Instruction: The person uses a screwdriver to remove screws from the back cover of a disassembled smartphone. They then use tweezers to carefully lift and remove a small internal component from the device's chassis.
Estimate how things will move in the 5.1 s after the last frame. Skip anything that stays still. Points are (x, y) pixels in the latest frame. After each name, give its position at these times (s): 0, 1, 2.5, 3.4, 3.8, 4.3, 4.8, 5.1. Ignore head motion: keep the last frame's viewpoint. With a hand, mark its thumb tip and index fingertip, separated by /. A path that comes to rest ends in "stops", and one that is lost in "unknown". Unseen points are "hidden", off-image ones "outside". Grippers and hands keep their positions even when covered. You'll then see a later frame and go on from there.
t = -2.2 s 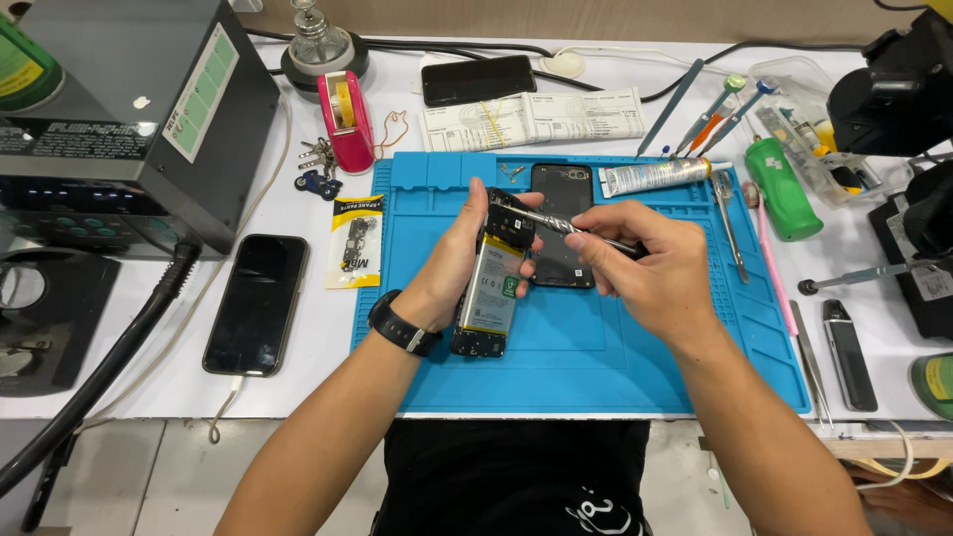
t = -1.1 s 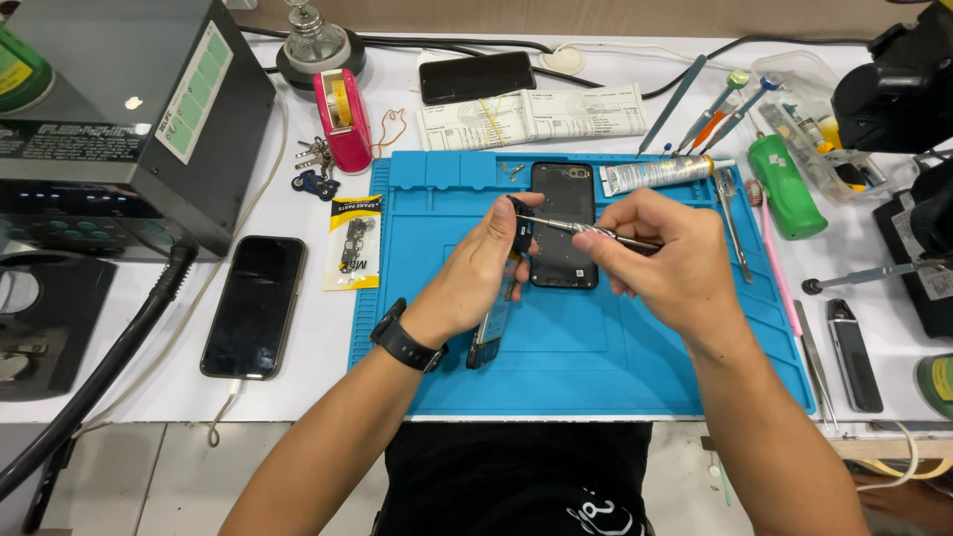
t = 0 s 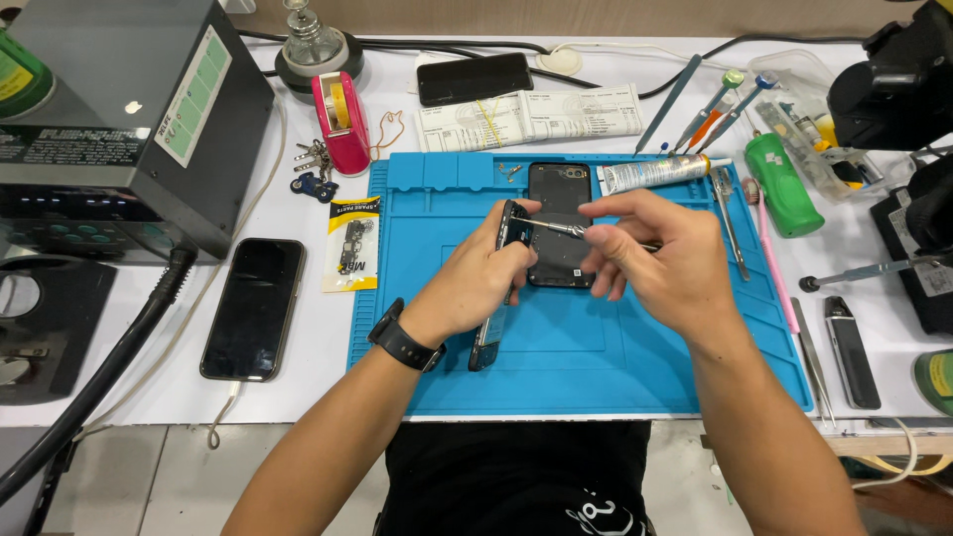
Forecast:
silver precision screwdriver: (581, 232) (583, 232) (582, 235) (634, 203) (654, 212) (624, 227) (596, 244) (578, 254)
black motherboard cover plate: (518, 228) (515, 226) (527, 243) (610, 204) (641, 220) (636, 220) (628, 221) (628, 221)
left hand: (526, 254)/(540, 214) (526, 253)/(540, 215) (514, 202)/(568, 254) (489, 188)/(555, 209) (483, 185)/(554, 207) (481, 186)/(554, 205) (484, 183)/(564, 234) (479, 181)/(558, 213)
right hand: (587, 229)/(583, 218) (595, 225)/(590, 205) (530, 277)/(540, 214) (609, 235)/(626, 194) (639, 247)/(664, 216) (584, 248)/(563, 241) (563, 262)/(544, 246) (554, 273)/(531, 243)

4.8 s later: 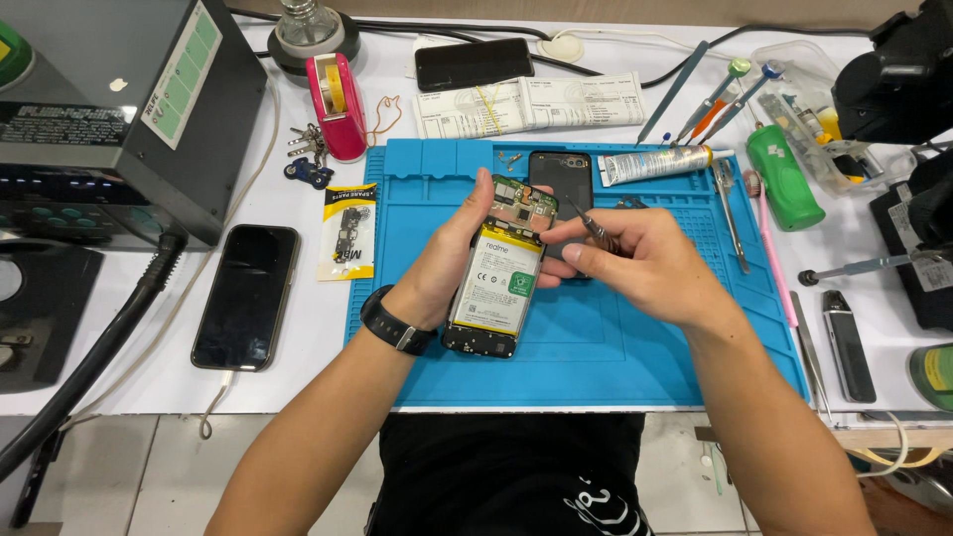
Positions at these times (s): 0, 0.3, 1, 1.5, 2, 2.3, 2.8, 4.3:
silver precision screwdriver: (599, 234) (581, 244) (593, 229) (588, 235) (571, 254) (575, 248) (587, 233) (578, 245)
left hand: (486, 170)/(566, 224) (480, 168)/(560, 202) (502, 173)/(568, 212) (497, 173)/(563, 198) (494, 172)/(557, 196) (500, 179)/(553, 203) (508, 177)/(561, 204) (508, 177)/(566, 213)
right hand: (565, 252)/(545, 236) (556, 264)/(532, 232) (564, 256)/(553, 247) (554, 252)/(538, 235) (553, 258)/(529, 240) (546, 263)/(523, 248) (554, 249)/(538, 241) (539, 260)/(519, 238)

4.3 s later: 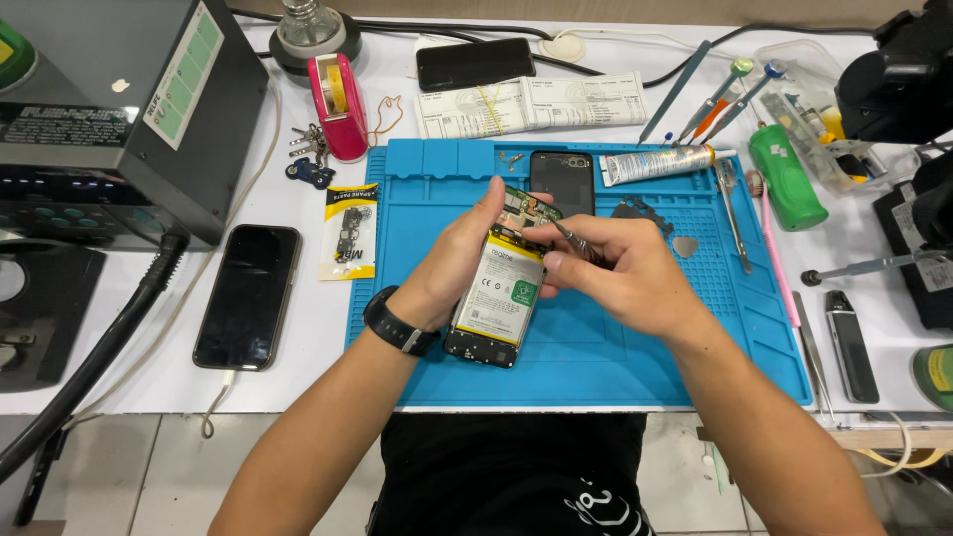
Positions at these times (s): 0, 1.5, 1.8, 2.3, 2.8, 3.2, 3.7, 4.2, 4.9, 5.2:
silver precision screwdriver: (578, 244) (575, 237) (562, 257) (634, 179) (720, 230) (710, 244) stops
flat metal pry tool: (733, 217) (733, 217) (733, 217) (733, 217) (733, 217) (733, 217) (727, 217) (734, 221) (632, 199) (603, 212)
left hand: (508, 177)/(566, 213) (520, 193)/(564, 212) (513, 193)/(552, 203) (525, 230)/(546, 198) (528, 225)/(542, 199) (520, 222)/(541, 200) (524, 225)/(541, 199) (530, 225)/(542, 200) (526, 225)/(538, 196) (516, 220)/(537, 202)
right hand: (539, 259)/(519, 237) (534, 256)/(513, 233) (531, 266)/(509, 247) (638, 189)/(623, 190) (714, 232)/(716, 229) (742, 217)/(742, 203) (732, 226)/(733, 210) (738, 219)/(744, 231) (629, 193)/(643, 194) (601, 208)/(591, 201)

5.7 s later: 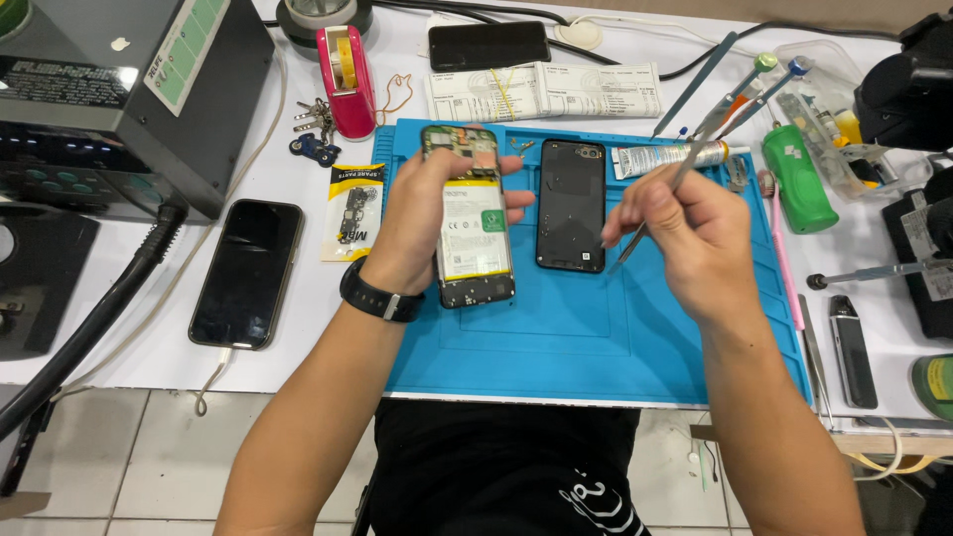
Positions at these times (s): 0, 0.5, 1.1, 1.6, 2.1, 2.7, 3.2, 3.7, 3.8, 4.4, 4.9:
opened smartphone chassis with battery: (469, 217) (386, 171) (387, 172) (397, 178) (473, 223) (486, 236) (491, 238) (491, 237) (492, 239) (498, 248) (504, 270)
flat metal pry tool: (670, 191) (508, 295) (527, 220) (468, 160) (600, 138) (583, 213) (559, 253) (533, 254) (536, 248) (618, 198) (589, 200)
left hand: (470, 157)/(504, 153) (355, 121)/(372, 113) (355, 120)/(375, 110) (367, 125)/(392, 115) (485, 169)/(501, 154) (506, 191)/(531, 163) (495, 184)/(517, 146) (494, 180)/(519, 150) (494, 178)/(519, 147) (516, 198)/(543, 166) (535, 233)/(565, 193)
right hand: (648, 186)/(631, 220) (515, 305)/(513, 298) (551, 233)/(554, 236) (517, 168)/(514, 172) (617, 136)/(602, 155) (562, 200)/(557, 191) (525, 225)/(519, 211) (517, 229)/(502, 212) (522, 222)/(504, 208) (589, 187)/(566, 172) (546, 199)/(549, 201)

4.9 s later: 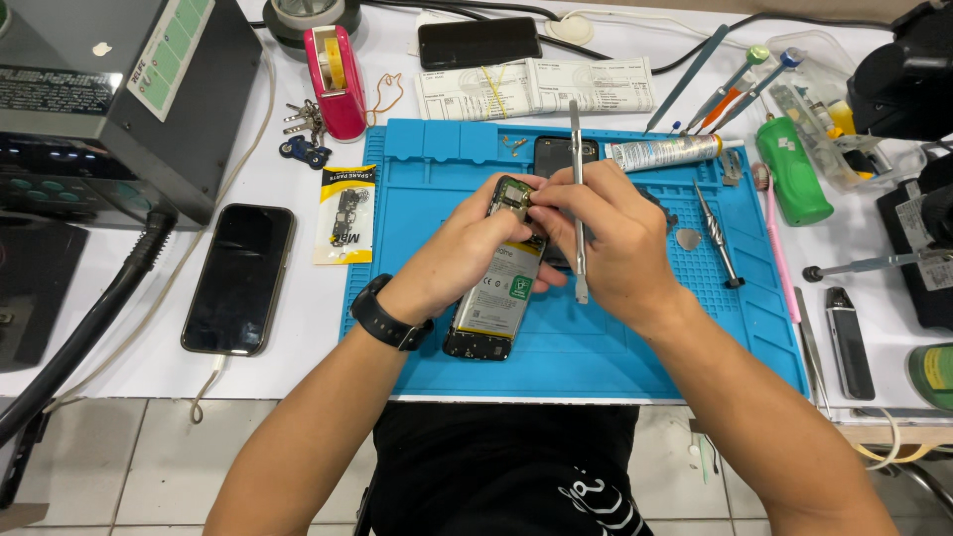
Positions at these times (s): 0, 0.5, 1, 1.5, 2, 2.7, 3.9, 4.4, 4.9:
opened smartphone chassis with battery: (497, 271) (500, 272) (500, 274) (498, 274) (496, 261) (496, 251) (493, 238) stops
flat metal pry tool: (578, 203) (578, 204) (577, 207) (577, 199) (610, 181) (614, 191) (684, 160) (667, 181) (653, 183)
left hand: (528, 233)/(557, 192) (531, 233)/(559, 195) (530, 232)/(558, 195) (532, 236)/(558, 198) (517, 218)/(541, 180) (500, 163)/(537, 161) (523, 190)/(543, 179) (525, 183)/(539, 169) (527, 194)/(540, 167)
right hand: (538, 199)/(542, 200) (549, 198)/(544, 197) (542, 199)/(545, 204) (547, 196)/(549, 206) (577, 177)/(576, 184) (589, 192)/(588, 194) (627, 151)/(619, 153) (597, 165)/(578, 152) (587, 168)/(575, 153)

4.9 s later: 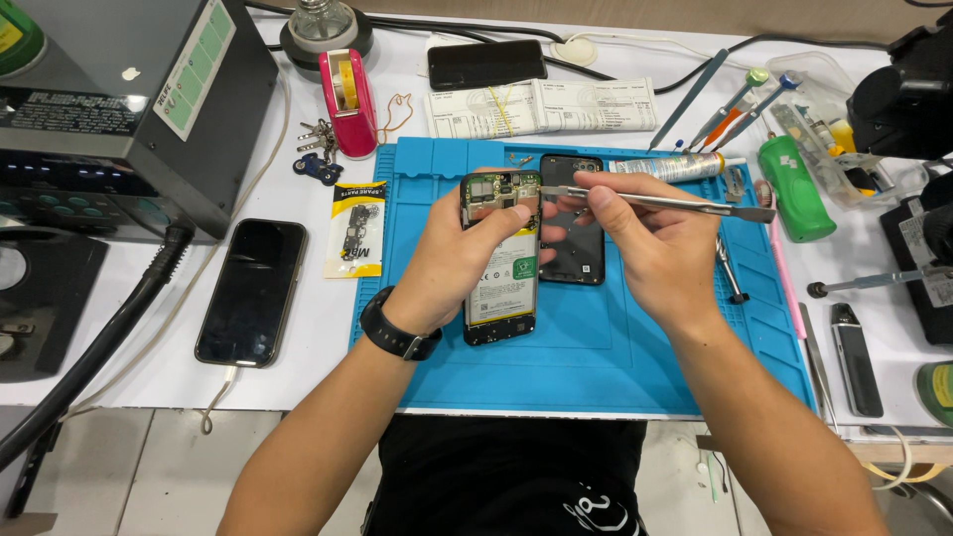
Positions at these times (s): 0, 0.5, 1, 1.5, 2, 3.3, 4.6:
flat metal pry tool: (655, 203) (649, 220) (656, 198) (656, 223) (667, 191) (662, 189) (654, 194)
left hand: (534, 212)/(546, 186) (531, 215)/(543, 182) (536, 211)/(552, 179) (532, 214)/(546, 179) (535, 218)/(556, 189) (537, 223)/(561, 200) (530, 205)/(541, 176)
right hand: (591, 188)/(580, 173) (582, 200)/(571, 186) (602, 187)/(584, 176) (589, 198)/(578, 187) (607, 187)/(583, 180) (608, 186)/(576, 189) (594, 201)/(571, 207)

